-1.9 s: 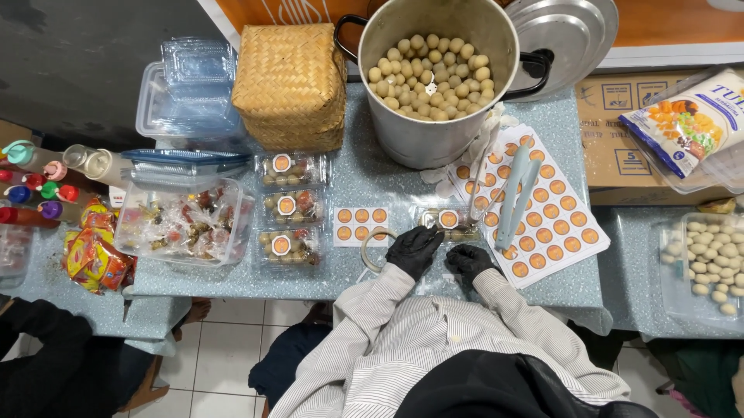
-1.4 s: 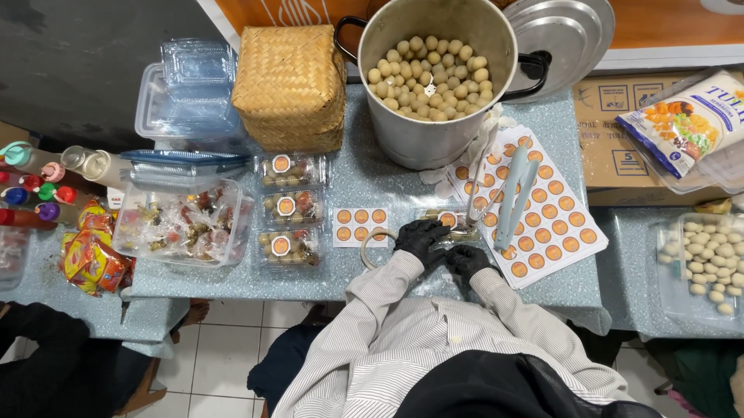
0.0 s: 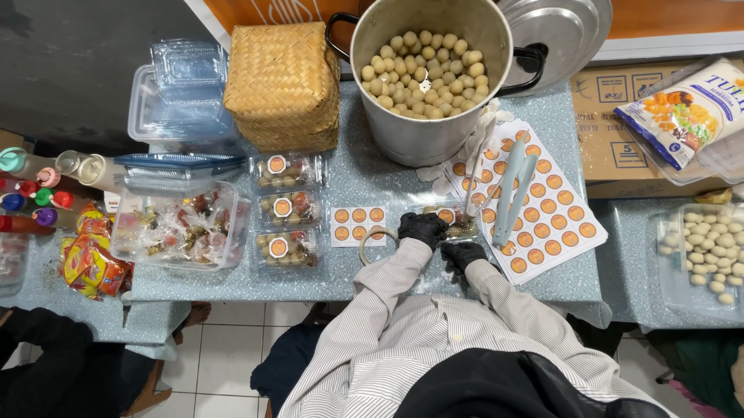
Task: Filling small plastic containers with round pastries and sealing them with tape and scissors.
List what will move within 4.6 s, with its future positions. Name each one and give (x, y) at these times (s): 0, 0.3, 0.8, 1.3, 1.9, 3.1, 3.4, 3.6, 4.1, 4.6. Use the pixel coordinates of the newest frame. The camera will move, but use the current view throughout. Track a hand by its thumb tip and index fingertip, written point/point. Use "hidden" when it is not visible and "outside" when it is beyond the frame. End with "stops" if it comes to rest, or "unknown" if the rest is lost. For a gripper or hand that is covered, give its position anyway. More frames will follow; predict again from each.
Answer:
clear pastry container with orange sticker: (445, 222) (445, 221) (445, 222) (445, 222) (445, 220) (444, 223) (446, 227) (437, 240) (441, 227) (439, 224)
light blue metal tongs: (514, 192) (514, 192) (514, 192) (514, 192) (514, 192) (530, 174) (530, 172) (512, 172) (507, 167) (507, 167)
left hand: (441, 231)/(444, 229) (442, 240)/(445, 228) (439, 248)/(443, 236) (440, 243)/(443, 236) (438, 240)/(442, 233) (440, 240)/(444, 234) (435, 255)/(440, 236) (427, 265)/(425, 237) (430, 259)/(431, 232) (400, 272)/(390, 255)
right hand: (443, 246)/(444, 253) (445, 246)/(444, 254) (448, 245)/(444, 249) (447, 244)/(446, 254) (446, 239)/(444, 253) (492, 218)/(496, 207) (497, 231)/(495, 214) (492, 230)/(501, 204) (457, 236)/(473, 207) (469, 240)/(480, 218)

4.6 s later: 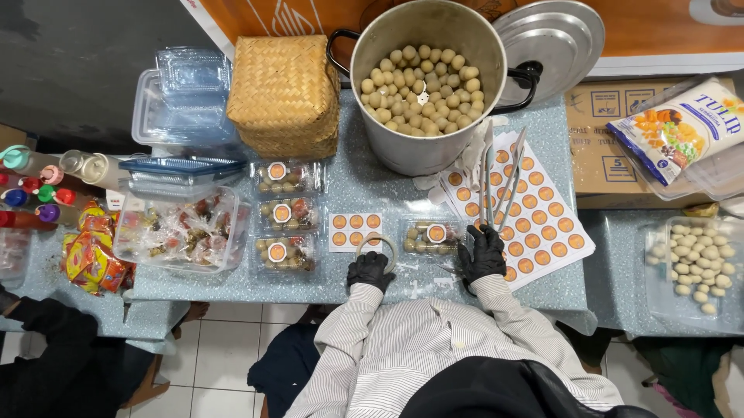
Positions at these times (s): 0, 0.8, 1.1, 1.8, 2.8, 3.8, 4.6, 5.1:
roll of clear tape: (375, 253) (400, 254) (424, 259) (427, 244) (425, 244) (423, 244) stops
left hand: (393, 278)/(385, 261) (379, 253)/(385, 244) (395, 266)/(405, 255) (446, 280)/(441, 263) (450, 280)/(440, 256) (449, 274)/(440, 253) (447, 271)/(440, 253) (441, 265)/(439, 244)
right hand: (461, 249)/(473, 228) (439, 271)/(442, 238) (448, 265)/(443, 248) (470, 273)/(470, 259) (461, 272)/(462, 259) (462, 270)/(483, 266) (459, 264)/(477, 254) (458, 263)/(474, 250)

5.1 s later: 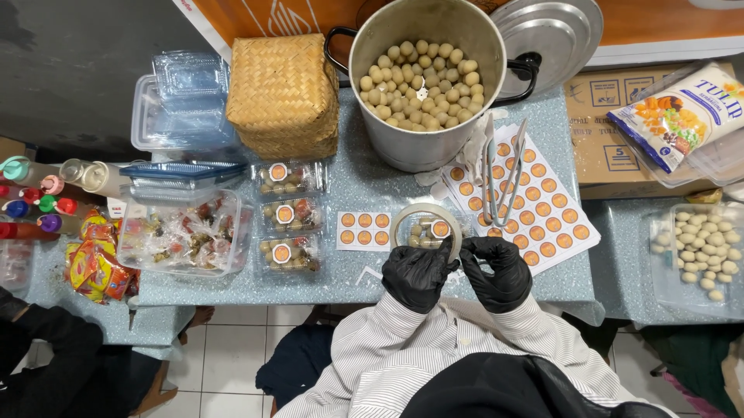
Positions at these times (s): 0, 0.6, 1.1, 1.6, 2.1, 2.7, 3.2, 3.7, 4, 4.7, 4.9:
left hand: (448, 258)/(446, 238) (450, 253)/(439, 233) (452, 256)/(446, 234) (451, 258)/(449, 235) (458, 261)/(449, 237) (460, 277)/(451, 261) (460, 279)/(454, 262) (460, 278)/(448, 262) (459, 277)/(450, 261) (453, 270)/(446, 257) (456, 269)/(447, 256)
right hand: (465, 256)/(481, 243) (466, 256)/(479, 240) (466, 250)/(483, 239) (465, 256)/(476, 239) (469, 260)/(482, 241) (477, 276)/(492, 274) (478, 282)/(497, 278) (482, 276)/(508, 260) (480, 277)/(502, 252) (468, 270)/(473, 255) (470, 267)/(477, 251)

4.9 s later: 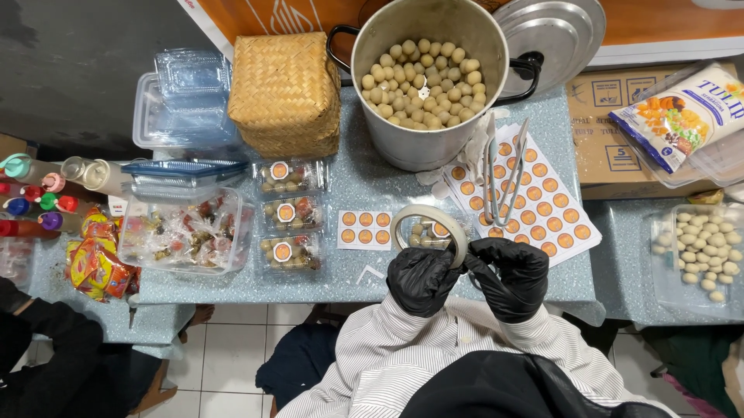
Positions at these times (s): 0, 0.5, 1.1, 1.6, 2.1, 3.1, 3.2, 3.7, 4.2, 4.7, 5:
right hand: (471, 265)/(478, 249) (469, 263)/(490, 249) (464, 263)/(474, 248) (470, 263)/(493, 244) (467, 265)/(475, 254) (471, 266)/(480, 250) (472, 267)/(476, 251) (471, 261)/(485, 246) (475, 264)/(494, 247) stops

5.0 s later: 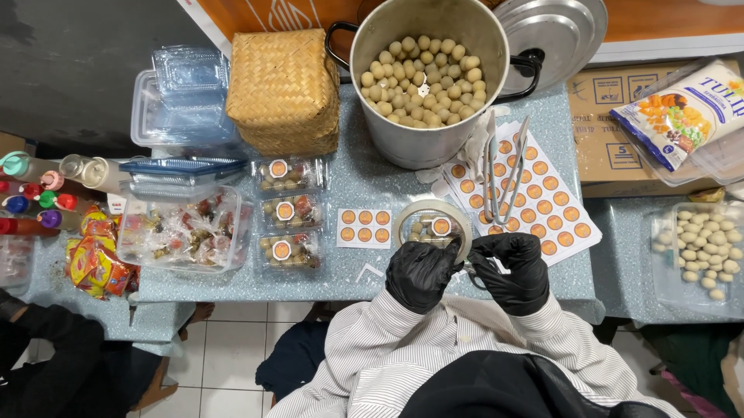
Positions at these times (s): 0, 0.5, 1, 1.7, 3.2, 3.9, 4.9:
right hand: (475, 262)/(496, 241) (463, 259)/(478, 239) (463, 251)/(486, 238) (465, 256)/(491, 255) (465, 248)/(487, 254) (467, 254)/(497, 247) (461, 256)/(490, 247)

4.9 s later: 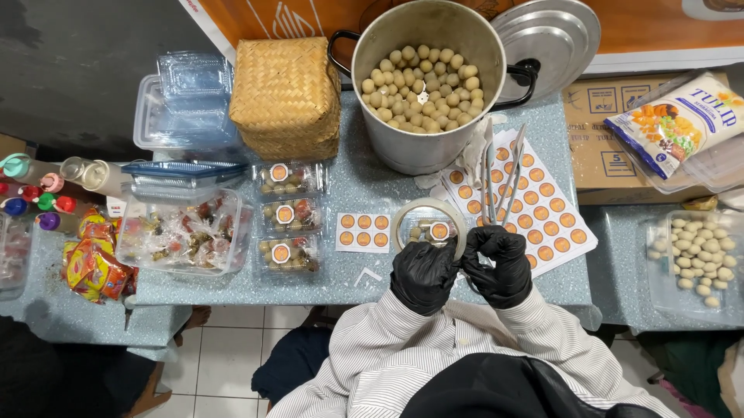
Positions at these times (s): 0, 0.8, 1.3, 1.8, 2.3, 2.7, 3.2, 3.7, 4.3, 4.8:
roll of clear tape: (429, 232) (431, 227) (431, 228) (431, 229) (432, 231) (432, 232) (431, 237) (432, 240) (436, 244) (439, 243)
left hand: (453, 260)/(451, 239) (459, 259)/(453, 241) (457, 258)/(452, 238) (453, 257)/(452, 241) (460, 260)/(449, 249) (462, 267)/(449, 255) (460, 273)/(448, 261) (457, 276)/(452, 262) (454, 277)/(457, 260) (459, 277)/(459, 259)
right hand: (459, 258)/(488, 249) (469, 264)/(493, 253) (474, 250)/(498, 245) (466, 254)/(486, 248) (475, 253)/(496, 241) (485, 266)/(492, 253) (476, 274)/(483, 264) (476, 274)/(482, 261) (476, 268)/(487, 259) (473, 270)/(490, 260)

